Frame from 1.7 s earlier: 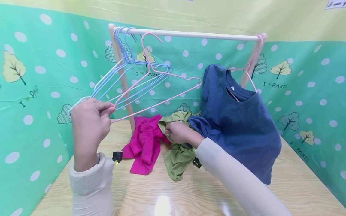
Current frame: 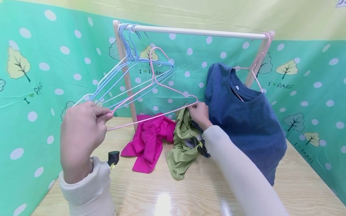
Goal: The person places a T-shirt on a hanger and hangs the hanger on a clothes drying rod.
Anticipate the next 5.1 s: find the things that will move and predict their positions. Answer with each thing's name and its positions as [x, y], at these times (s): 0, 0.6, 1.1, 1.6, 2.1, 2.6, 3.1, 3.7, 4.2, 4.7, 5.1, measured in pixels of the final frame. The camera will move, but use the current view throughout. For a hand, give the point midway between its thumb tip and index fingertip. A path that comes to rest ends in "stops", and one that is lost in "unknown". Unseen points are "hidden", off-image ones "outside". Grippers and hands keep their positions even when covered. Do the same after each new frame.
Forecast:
pink wire hanger: [155, 89] [154, 90] [159, 91] [164, 92] [165, 88] [164, 89] [163, 87] [163, 84] [161, 83] [167, 85] [172, 87]
olive green T-shirt: [184, 144] [186, 141] [186, 140] [186, 141] [187, 139] [187, 140] [188, 139] [189, 137] stops
left hand: [106, 114] [105, 116] [112, 116] [125, 113] [121, 109] [119, 109] [116, 107] [112, 104] [119, 110] [128, 109] [133, 109]
right hand: [188, 108] [196, 100] [197, 98] [193, 98] [195, 96] [194, 98] [193, 95] [192, 91] [194, 83] [195, 85] [192, 89]

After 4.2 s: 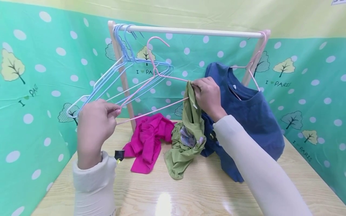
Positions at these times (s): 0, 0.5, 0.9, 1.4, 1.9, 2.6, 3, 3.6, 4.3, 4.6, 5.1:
pink wire hanger: [157, 83] [164, 85] [169, 87] [164, 85] [162, 86] [160, 83] [161, 86] [164, 89] [170, 91] [177, 93] [179, 93]
left hand: [116, 110] [125, 109] [129, 110] [122, 109] [119, 110] [115, 109] [116, 110] [122, 111] [126, 111] [131, 112] [132, 111]
right hand: [191, 83] [192, 85] [189, 89] [199, 86] [199, 88] [211, 86] [205, 90] [199, 93] [194, 97] [190, 95] [181, 91]

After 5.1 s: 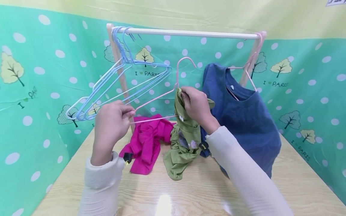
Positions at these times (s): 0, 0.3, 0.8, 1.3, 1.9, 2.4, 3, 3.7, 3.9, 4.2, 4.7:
pink wire hanger: [177, 94] [178, 95] [181, 93] [181, 93] [182, 92] [186, 91] [194, 89] [197, 93] [197, 94] [191, 100] [190, 98]
olive green T-shirt: [185, 135] [184, 135] [186, 135] [187, 140] [185, 135] [185, 134] [178, 131] [166, 129] [165, 129] [165, 134] [163, 131]
left hand: [130, 112] [129, 105] [162, 108] [191, 130] [189, 137] [177, 141] [158, 135] [142, 114] [140, 110] [148, 115] [141, 106]
right hand: [179, 92] [181, 93] [183, 91] [183, 91] [185, 90] [189, 89] [198, 85] [201, 89] [201, 92] [195, 98] [194, 95]

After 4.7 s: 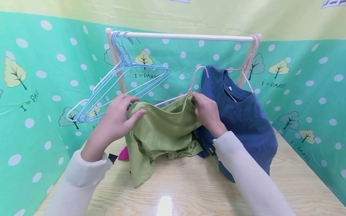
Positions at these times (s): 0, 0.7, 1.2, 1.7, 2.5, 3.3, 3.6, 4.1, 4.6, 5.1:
pink wire hanger: [188, 100] [193, 96] [186, 99] [181, 102] [180, 103] [173, 103] [167, 99] [161, 99] [158, 100] [155, 100]
olive green T-shirt: [161, 132] [155, 127] [150, 131] [153, 134] stops
left hand: [140, 107] [111, 104] [112, 106] [122, 112] [136, 109] [142, 104] [137, 102] [133, 103] [131, 106] [128, 106]
right hand: [191, 96] [196, 94] [188, 98] [183, 101] [180, 101] [178, 102] [185, 100] [194, 106] [199, 107] [204, 109]

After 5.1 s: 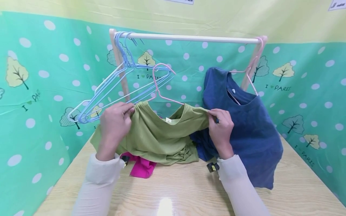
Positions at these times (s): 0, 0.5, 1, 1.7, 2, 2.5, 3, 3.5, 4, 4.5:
pink wire hanger: [158, 101] [155, 99] [154, 98] [159, 102] [160, 102] [168, 106] [176, 112] [181, 108] stops
left hand: [130, 107] [127, 106] [126, 106] [130, 108] [132, 109] [140, 112] [146, 115] [134, 119] [118, 118] [118, 120]
right hand: [207, 111] [210, 112] [210, 115] [206, 110] [205, 109] [194, 115] [191, 116] [197, 113] [201, 111] [202, 110]

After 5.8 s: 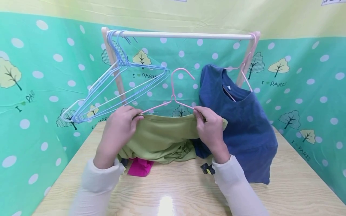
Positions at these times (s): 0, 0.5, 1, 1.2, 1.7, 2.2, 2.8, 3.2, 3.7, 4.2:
pink wire hanger: [174, 106] [166, 102] [153, 94] [151, 93] [149, 92] [152, 92] [172, 103] [183, 108] [190, 116] [190, 120]
olive green T-shirt: [161, 137] [158, 134] [155, 130] [154, 129] [154, 127] [156, 127] [162, 134] [169, 137] [171, 142] [170, 144]
left hand: [139, 116] [130, 109] [116, 103] [115, 103] [113, 101] [116, 102] [138, 112] [150, 115] [158, 125] [159, 131]
right hand: [192, 109] [195, 107] [207, 102] [211, 102] [217, 100] [216, 99] [199, 105] [184, 112] [182, 113] [181, 117]

